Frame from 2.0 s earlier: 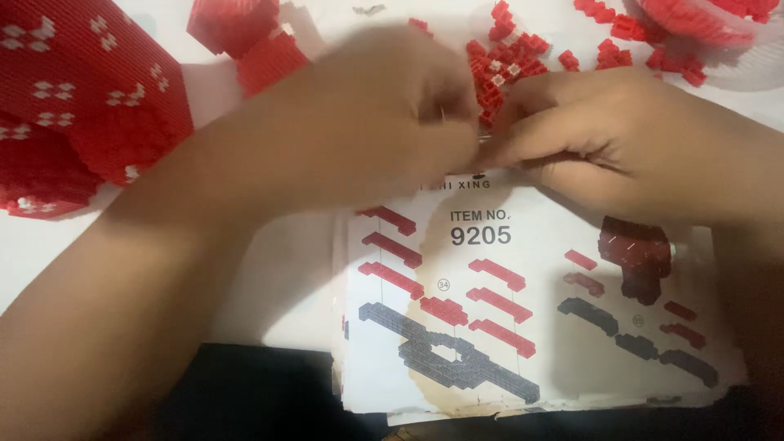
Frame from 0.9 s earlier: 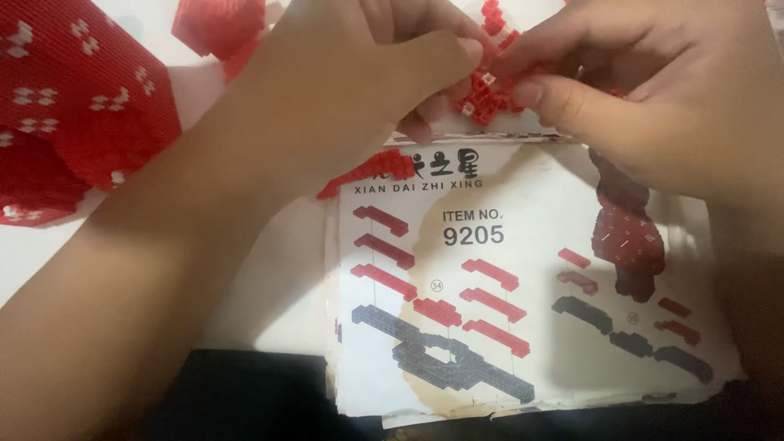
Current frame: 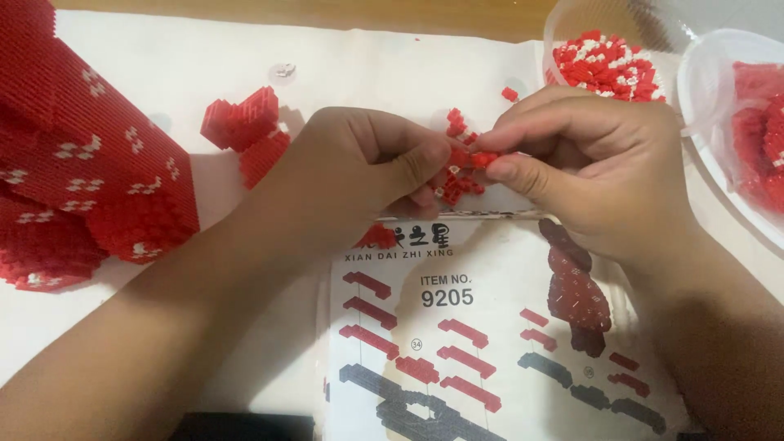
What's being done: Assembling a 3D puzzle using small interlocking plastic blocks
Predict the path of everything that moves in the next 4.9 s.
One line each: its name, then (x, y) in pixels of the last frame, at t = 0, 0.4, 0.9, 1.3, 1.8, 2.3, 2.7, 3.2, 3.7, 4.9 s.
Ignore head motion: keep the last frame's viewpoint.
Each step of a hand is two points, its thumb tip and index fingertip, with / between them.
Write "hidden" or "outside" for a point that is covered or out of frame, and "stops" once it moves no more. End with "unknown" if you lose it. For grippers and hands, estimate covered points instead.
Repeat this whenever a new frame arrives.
short red block strip: (483, 159) (477, 158) (477, 158) (479, 157) (479, 160) (473, 166) (486, 163) (458, 274) (451, 272) (451, 272)
left hand: (448, 151)/(462, 158) (451, 150)/(464, 157) (453, 149)/(469, 159) (455, 149)/(473, 167) (459, 158)/(475, 169) (458, 161)/(472, 178) (473, 172)/(470, 165) (467, 280)/(406, 281) (422, 188)/(392, 177) (408, 168)/(424, 165)
right hand: (484, 173)/(486, 139) (487, 173)/(490, 136) (487, 171)/(489, 137) (489, 169)/(496, 138) (491, 173)/(497, 139) (487, 176)/(491, 152) (481, 183)/(485, 140) (495, 159)/(480, 142) (493, 168)/(478, 142) (507, 154)/(491, 140)

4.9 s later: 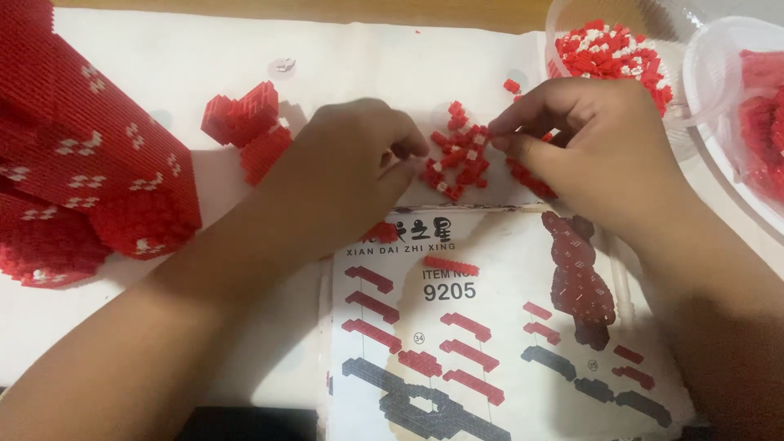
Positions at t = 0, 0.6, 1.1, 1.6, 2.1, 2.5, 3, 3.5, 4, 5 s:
hollow red block assembly: (240, 115) (240, 115) (263, 113) (284, 111) (302, 109) (386, 79) (439, 130) (411, 137) (407, 143) (475, 148)
left hand: (408, 161)/(424, 158) (360, 127)/(375, 89) (281, 91)/(299, 63) (298, 107)/(304, 91) (303, 117)/(284, 108) (417, 120)/(403, 50) (430, 162)/(466, 82) (406, 166)/(427, 81) (410, 170)/(421, 87) (465, 166)/(478, 102)
right hand: (508, 146)/(491, 132) (501, 147)/(491, 134) (508, 159)/(456, 127) (506, 167)/(455, 164) (560, 76)/(532, 63) (607, 49)/(571, 47) (558, 146)/(532, 138) (521, 160)/(521, 167) (549, 129)/(539, 142) (484, 149)/(494, 117)

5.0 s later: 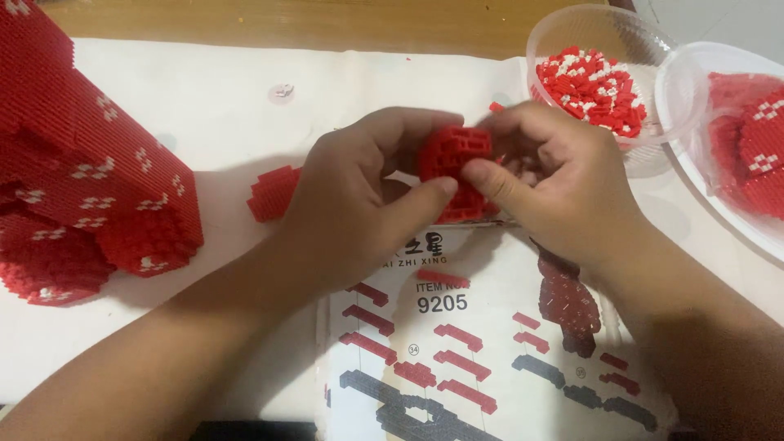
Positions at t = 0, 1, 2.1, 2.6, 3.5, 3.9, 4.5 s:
hollow red block assembly: (456, 172) (453, 195) (447, 193) (453, 165) (439, 148) (450, 147) (471, 127)
left hand: (450, 185)/(462, 128) (441, 184)/(460, 148) (470, 210)/(482, 164) (457, 178)/(452, 131) (442, 169)/(446, 112) (445, 177)/(449, 117) (421, 188)/(429, 138)
right hand: (469, 168)/(478, 139) (499, 142)/(479, 165) (472, 160)/(468, 175) (472, 171)/(459, 183) (461, 193)/(451, 141) (490, 164)/(473, 130) (501, 131)/(476, 117)

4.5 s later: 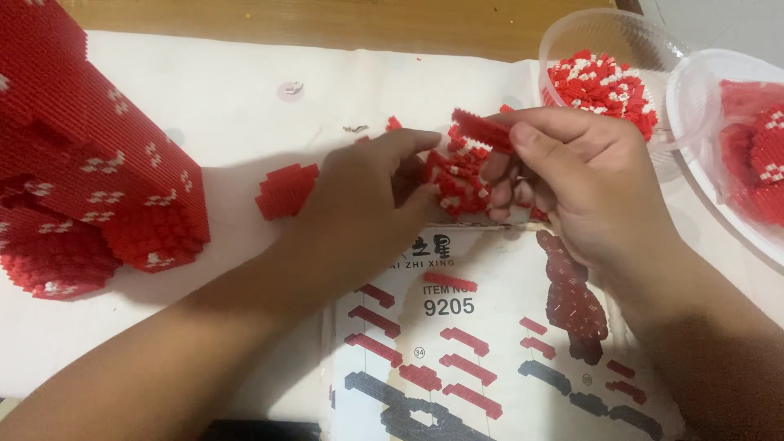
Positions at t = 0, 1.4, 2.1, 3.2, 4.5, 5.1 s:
hollow red block assembly: (483, 130) (473, 169) (481, 175) (458, 149) (447, 152) (463, 167)
left hand: (431, 191)/(439, 140) (481, 182)/(474, 173) (488, 191)/(471, 188) (470, 166)/(462, 161) (445, 150)/(458, 150) (442, 174)/(477, 147)
right hand: (514, 135)/(488, 121) (476, 172)/(485, 161) (467, 178)/(483, 175) (457, 192)/(459, 193) (470, 190)/(469, 201) (482, 170)/(476, 163)

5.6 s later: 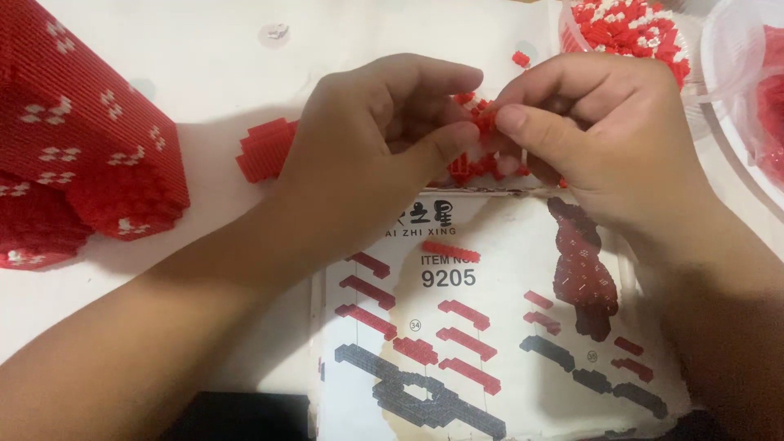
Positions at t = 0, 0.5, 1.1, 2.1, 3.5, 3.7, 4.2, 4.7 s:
hollow red block assembly: (485, 118) (486, 123) (503, 153) (448, 119) (447, 71) (449, 74) (453, 84) (469, 110)
small red block piece: hidden hidden hidden hidden hidden hidden (511, 89) (506, 111)
left hand: (473, 135)/(478, 85) (479, 140)/(483, 101) (507, 159)/(484, 155) (473, 99)/(431, 119) (439, 69)/(432, 85) (436, 68)/(463, 74) (435, 71)/(463, 90) (456, 96)/(476, 125)
right hand: (499, 111)/(495, 119) (485, 121)/(499, 116) (485, 104)/(505, 106) (474, 126)/(469, 116) (468, 190)/(468, 122) (453, 200)/(454, 150) (509, 85)/(494, 81) (518, 113)/(519, 97)

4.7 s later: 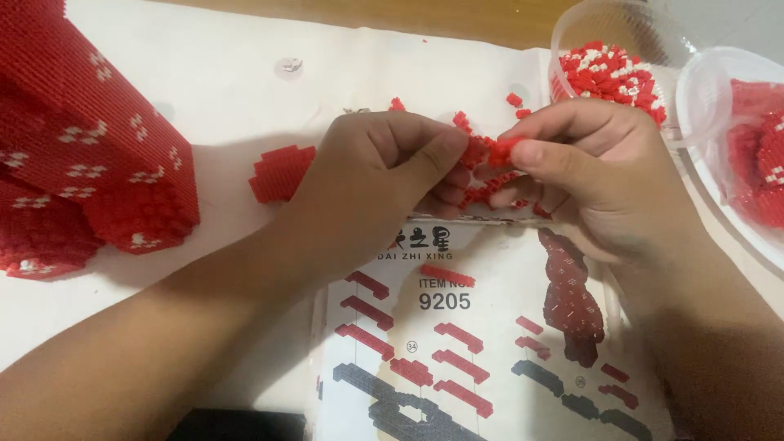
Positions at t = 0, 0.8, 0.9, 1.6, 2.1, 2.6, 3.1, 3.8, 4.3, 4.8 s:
hollow red block assembly: (473, 149) (474, 178) hidden hidden hidden hidden hidden hidden hidden hidden
small red block piece: (505, 151) (496, 172) (489, 166) hidden hidden hidden hidden hidden hidden hidden
stepped red block section: hidden hidden hidden hidden (421, 177) (471, 161) (484, 140) (480, 138) (486, 147) (482, 149)
left hand: (462, 138)/(478, 163) (478, 190)/(486, 187) (479, 200)/(479, 176) (451, 290)/(428, 265) (431, 189)/(418, 168) (472, 198)/(478, 125) (455, 145)/(462, 114) (458, 139)/(467, 151) (471, 154)/(466, 159) (471, 153)/(465, 156)
right hand: (515, 153)/(516, 139) (501, 166)/(501, 158) (491, 167)/(489, 159) (493, 154)/(497, 166) (458, 203)/(454, 172) (491, 149)/(494, 145) (502, 151)/(511, 120) (498, 151)/(500, 121) (489, 157)/(493, 145) (486, 158)/(494, 146)

